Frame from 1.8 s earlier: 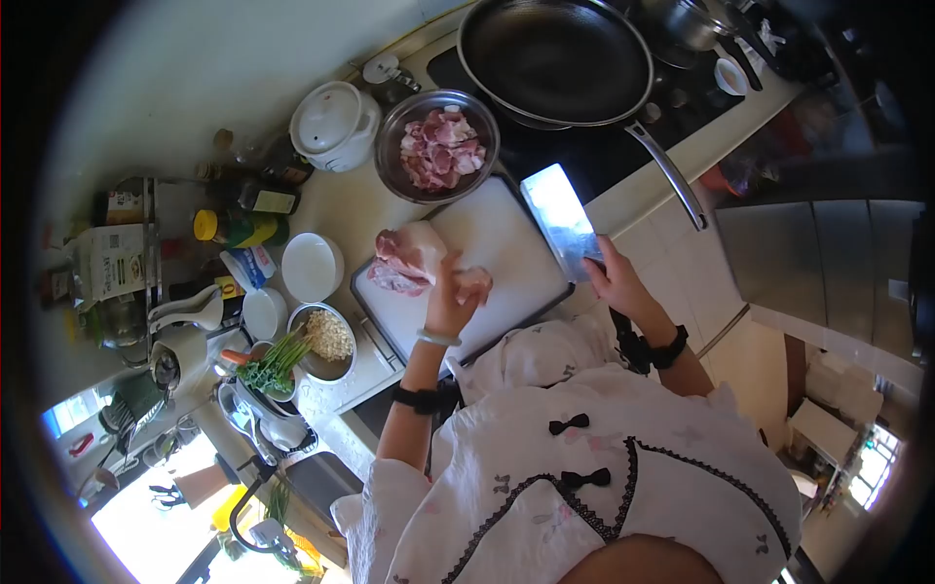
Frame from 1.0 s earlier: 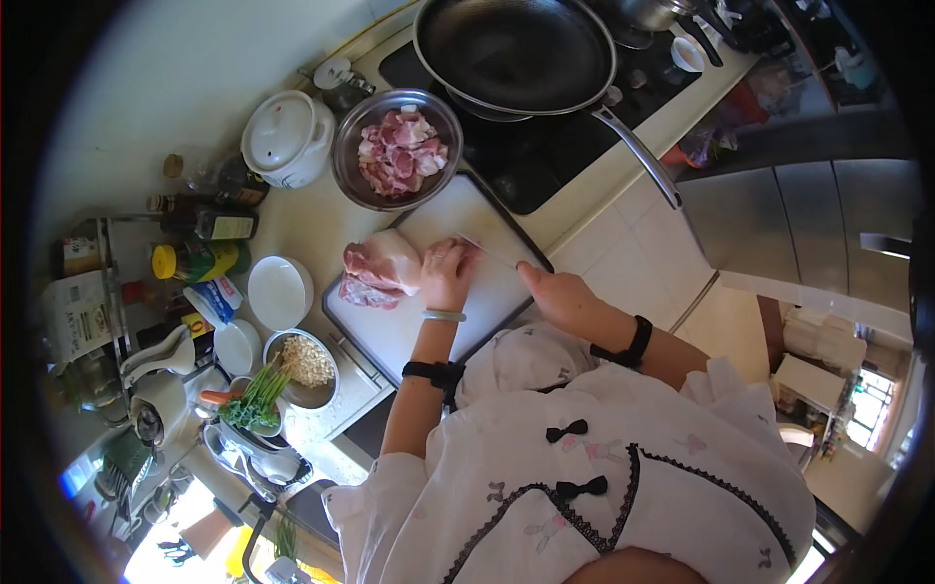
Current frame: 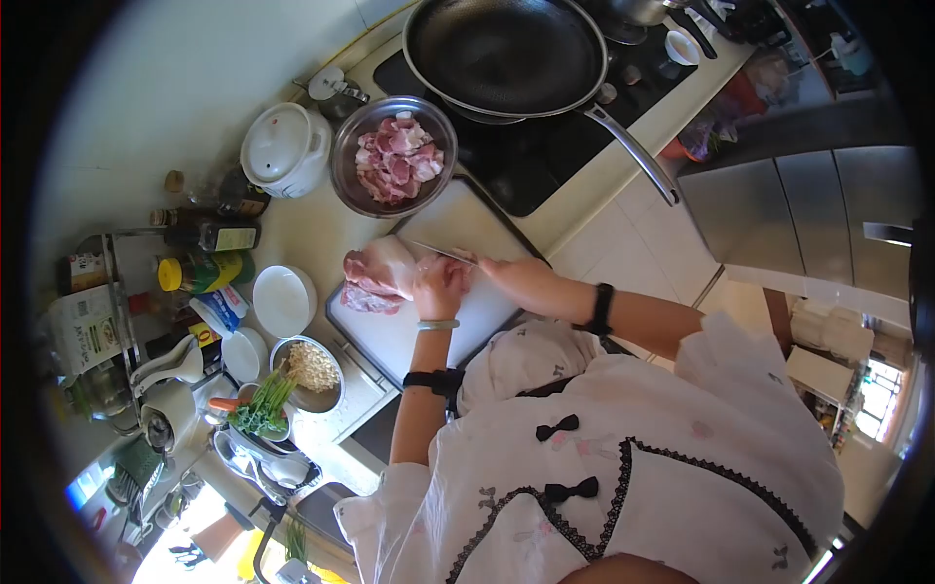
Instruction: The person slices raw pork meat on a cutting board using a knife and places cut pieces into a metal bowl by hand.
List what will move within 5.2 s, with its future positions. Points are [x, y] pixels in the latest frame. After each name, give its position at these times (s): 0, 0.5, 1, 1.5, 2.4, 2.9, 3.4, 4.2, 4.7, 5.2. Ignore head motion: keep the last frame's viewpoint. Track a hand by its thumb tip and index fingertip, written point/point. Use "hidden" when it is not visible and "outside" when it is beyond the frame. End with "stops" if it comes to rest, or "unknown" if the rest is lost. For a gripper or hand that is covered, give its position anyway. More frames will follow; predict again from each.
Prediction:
steel cleaver: [443, 253] [433, 250] [461, 260] [459, 260] [436, 251] [458, 249] [422, 237] [455, 244] [459, 267] [442, 261]
left hand: [455, 269]/[453, 263] [456, 270]/[449, 260] [454, 269]/[446, 259] [456, 273]/[453, 267] [461, 280]/[452, 276] [455, 267]/[443, 256] [455, 266]/[452, 259] [448, 273]/[442, 265] [471, 280]/[459, 265] [469, 284]/[463, 273]
right hand: [494, 279]/[488, 265] [484, 274]/[481, 262] [516, 293]/[511, 279] [500, 289]/[501, 276] [478, 264]/[478, 271] [517, 279]/[507, 263] [463, 259]/[456, 255] [504, 268]/[494, 250] [508, 290]/[502, 278] [489, 288]/[479, 270]

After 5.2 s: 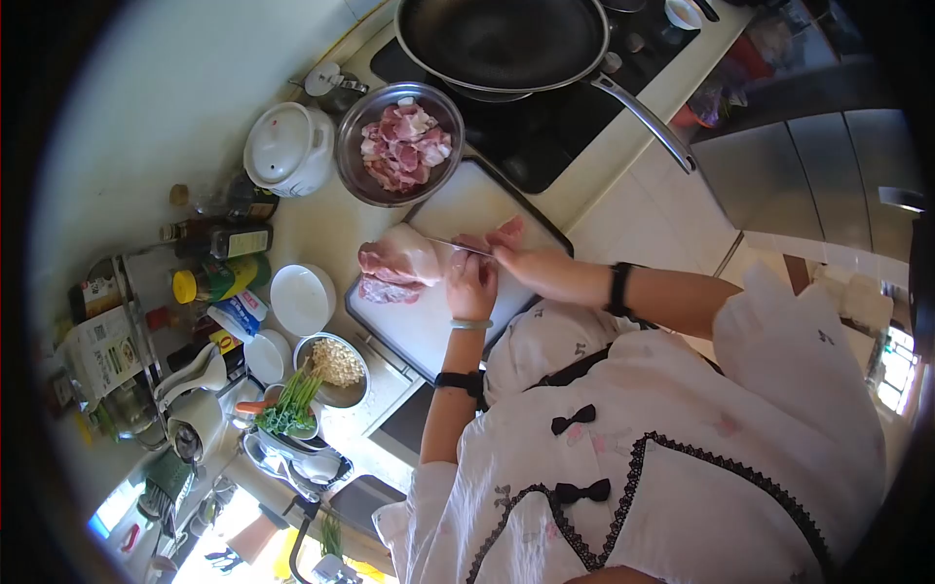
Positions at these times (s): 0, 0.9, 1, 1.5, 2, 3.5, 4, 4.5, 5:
steel cleaver: [459, 245] [483, 263] [481, 261] [475, 254] [474, 248] [445, 234] [506, 246] [485, 251] [436, 231]
small strip of raw pork: [476, 260] [476, 272] [475, 273] [475, 269] [463, 272] [478, 275] [460, 270] [478, 265] [476, 269]
left hand: [488, 267]/[481, 256] [488, 277]/[476, 265] [488, 276]/[475, 263] [482, 269]/[474, 259] [469, 272]/[463, 263] [484, 276]/[483, 264] [464, 269]/[461, 262] [485, 274]/[470, 256] [488, 270]/[482, 261]
right hand: [508, 269]/[497, 251] [541, 288]/[533, 276] [545, 286]/[535, 273] [522, 282]/[518, 271] [526, 270]/[517, 254] [491, 262]/[486, 250] [557, 269]/[551, 256] [549, 278]/[538, 266] [474, 254]/[471, 241]

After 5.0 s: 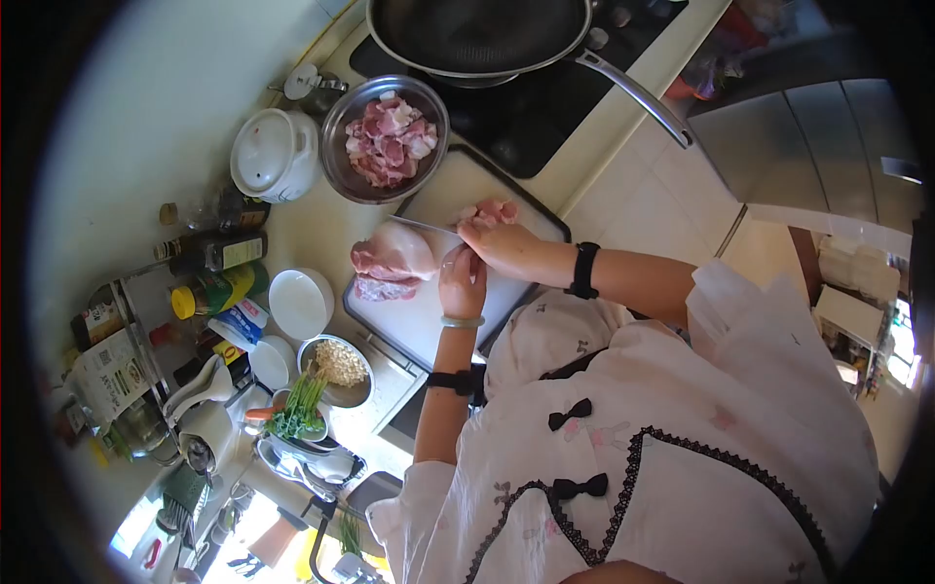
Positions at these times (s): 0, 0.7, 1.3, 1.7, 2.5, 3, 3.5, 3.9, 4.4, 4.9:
steel cleaver: [425, 225] [447, 238] [443, 225] [473, 242] [500, 181] [533, 160] [530, 194] [497, 212] [461, 117] [518, 169]
bunch of raw pork slices: [488, 215] [488, 215] [488, 215] [488, 215] [488, 215] [488, 215] [494, 213] [476, 215] [397, 138] hidden
left hand: [483, 260]/[476, 252] [478, 267]/[471, 257] [473, 259]/[462, 250] [470, 260]/[466, 253] [470, 249]/[454, 217] [474, 261]/[452, 224] [503, 238]/[462, 188] [485, 227]/[443, 200] [392, 164]/[340, 135] [397, 282]/[363, 246]
right hand: [466, 246]/[462, 232] [500, 268]/[493, 254] [505, 250]/[500, 237] [525, 275]/[513, 256] [532, 219]/[528, 199] [556, 198]/[558, 180] [562, 225]/[563, 207] [532, 237]/[533, 222] [506, 153]/[509, 130] [557, 206]/[560, 184]

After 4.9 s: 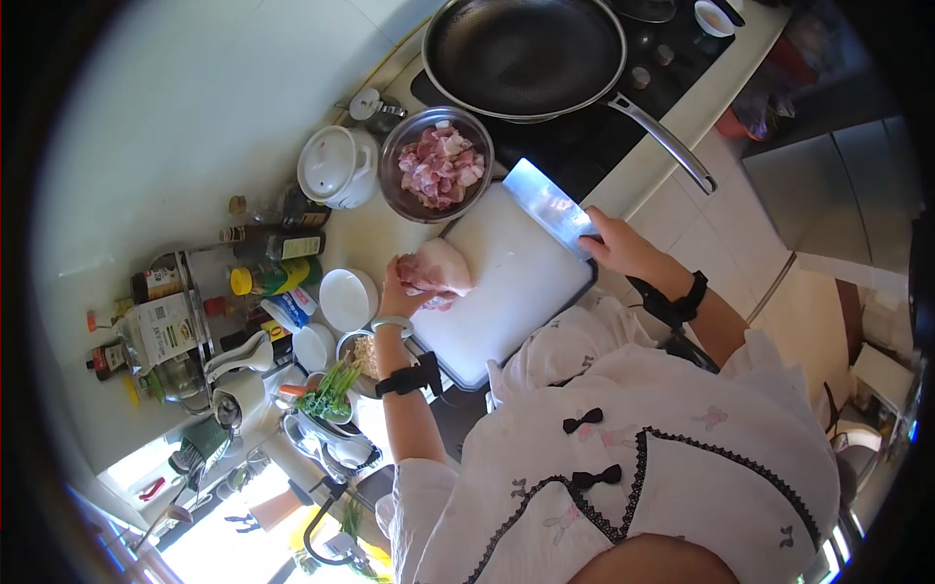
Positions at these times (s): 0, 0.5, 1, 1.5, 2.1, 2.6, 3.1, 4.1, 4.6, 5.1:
steel cleaver: [549, 206] [494, 247] [439, 275] [500, 241] [516, 227] [494, 235] [478, 240] [475, 246] [509, 250] [485, 245]
lean raw pork chunk: [430, 293] [427, 291] [414, 334] [463, 291] [496, 262] [496, 265] [486, 263] stops
left hand: [435, 294]/[409, 258] [430, 289]/[409, 275] [404, 334]/[388, 335] [452, 303]/[435, 283] [514, 283]/[485, 252] [513, 267]/[492, 245] [512, 267]/[497, 252] stops
right hand: [581, 243]/[586, 222] [530, 267]/[529, 250] [490, 288]/[481, 277] [545, 258]/[542, 242] [568, 250]/[559, 237] [557, 247]/[541, 236] [522, 253]/[511, 244] [524, 257]/[520, 251] [573, 261]/[560, 250] [538, 257]/[527, 246]

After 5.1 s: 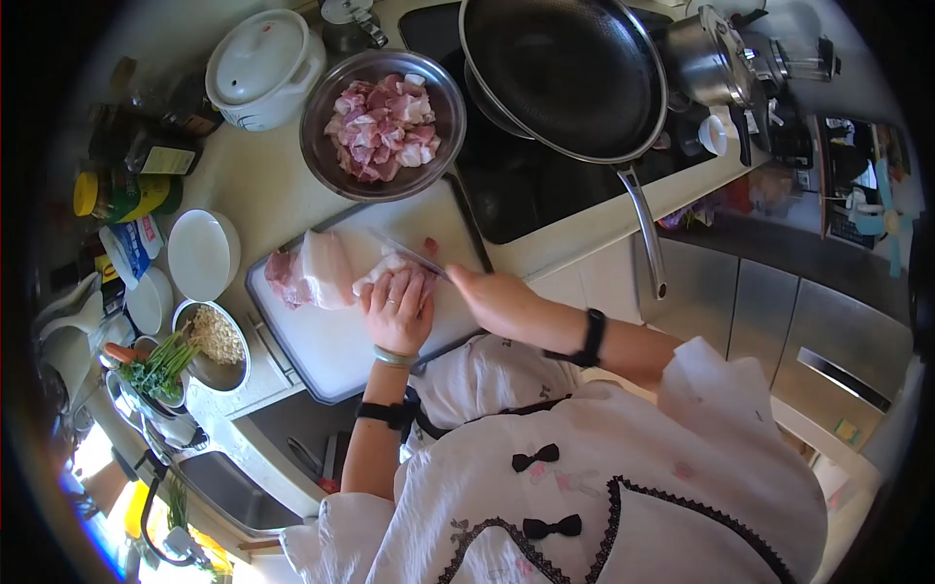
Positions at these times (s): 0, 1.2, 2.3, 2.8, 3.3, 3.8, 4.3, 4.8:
steel cleaver: [408, 253] [404, 240] [363, 247] [360, 249] [361, 247] [396, 235] [430, 243] [414, 254]
raw pork chunk with pale skin: [313, 272] [313, 272] [313, 272] [313, 272] [313, 272] [315, 271] [308, 304] [303, 315]
left hand: [424, 294]/[419, 275] [421, 300]/[408, 277] [415, 292]/[406, 275] [416, 289]/[406, 274] [419, 295]/[404, 281] [358, 283]/[332, 264] [333, 302]/[302, 281] [412, 324]/[387, 278]
right hand: [468, 293]/[459, 275] [470, 278]/[462, 262] [422, 291]/[417, 273] [416, 288]/[412, 266] [405, 282]/[398, 257] [448, 271]/[443, 254] [487, 282]/[483, 263] [477, 294]/[458, 264]

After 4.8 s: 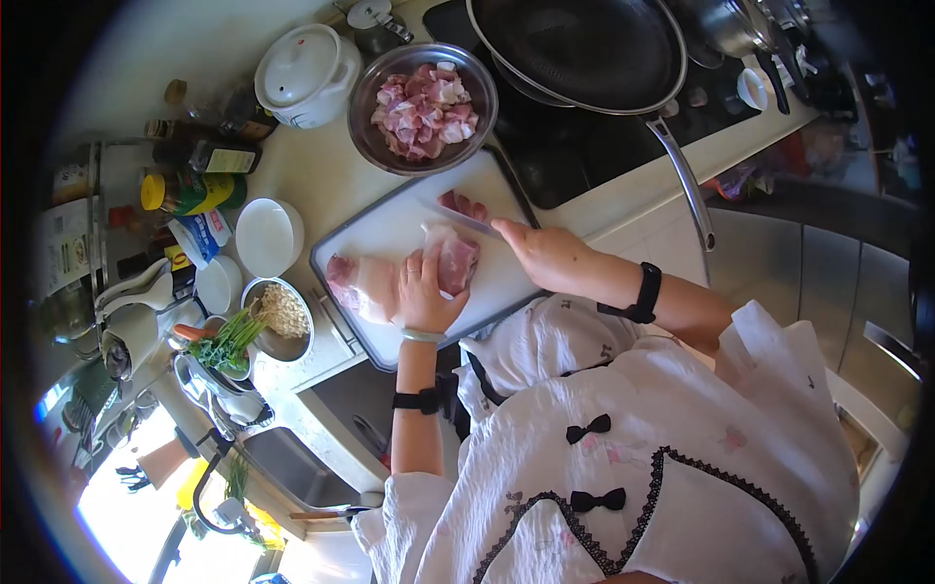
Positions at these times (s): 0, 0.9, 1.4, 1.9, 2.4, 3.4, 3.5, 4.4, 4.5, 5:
steel cleaver: [457, 216] [407, 229] [399, 229] [403, 235] [424, 242] [464, 191] [461, 220] [438, 245] [441, 259] [385, 252]
left hand: [465, 289]/[439, 245] [470, 278]/[454, 252] [474, 275]/[449, 250] [470, 269]/[441, 248] [469, 273]/[441, 252] [460, 267]/[425, 248] [457, 269]/[417, 254] [463, 281]/[427, 260] [466, 282]/[437, 262] [474, 278]/[440, 258]
right hand: [521, 251]/[500, 223] [450, 257]/[443, 242] [456, 261]/[450, 247] [457, 264]/[451, 250] [476, 266]/[473, 255] [520, 224]/[516, 200] [523, 246]/[512, 224] [508, 268]/[494, 248] [519, 283]/[495, 259] [443, 271]/[432, 253]

